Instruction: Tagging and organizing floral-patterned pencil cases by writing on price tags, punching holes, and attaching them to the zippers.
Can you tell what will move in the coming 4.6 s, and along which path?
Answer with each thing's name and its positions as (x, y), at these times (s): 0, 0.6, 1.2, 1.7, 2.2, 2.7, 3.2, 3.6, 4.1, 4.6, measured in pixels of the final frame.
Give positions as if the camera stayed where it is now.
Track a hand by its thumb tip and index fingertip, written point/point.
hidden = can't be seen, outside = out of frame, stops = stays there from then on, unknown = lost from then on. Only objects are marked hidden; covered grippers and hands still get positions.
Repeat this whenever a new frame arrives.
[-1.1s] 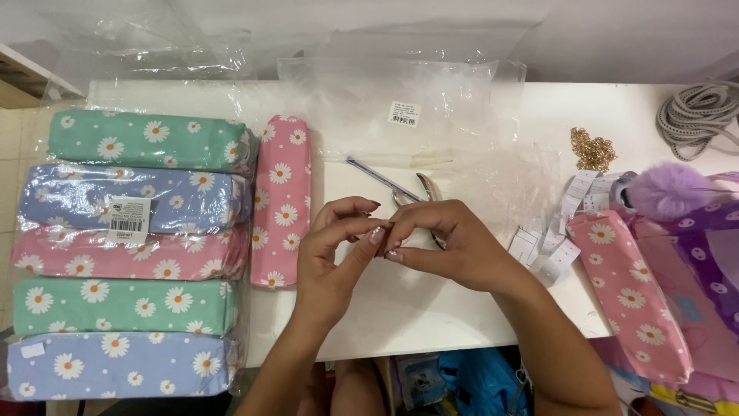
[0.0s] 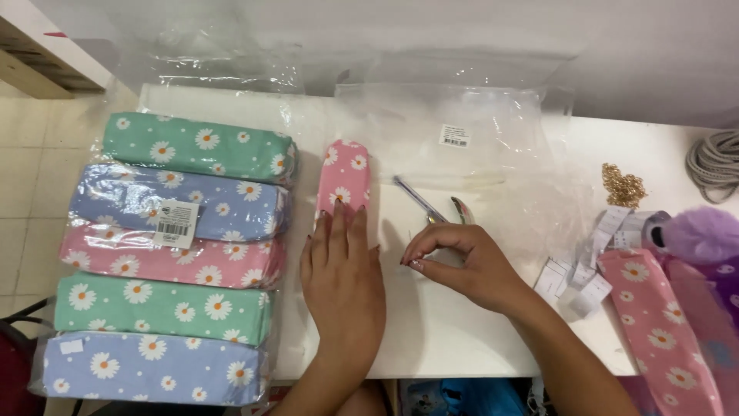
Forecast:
pink daisy pencil case: (342, 210) (346, 203) (422, 222) (474, 291) outside hidden hidden hidden hidden hidden
white price tag with pin: hidden hidden hidden (531, 338) outside outside hidden hidden hidden hidden
left hand: (369, 249)/(358, 212) (370, 259)/(343, 212) (410, 295)/(380, 224) (457, 353)/(430, 261) outside/(482, 348) unknown
right hand: (414, 262)/(409, 265) (404, 257)/(399, 259) (453, 253)/(448, 252) (530, 311)/(531, 309) outside outside unknown

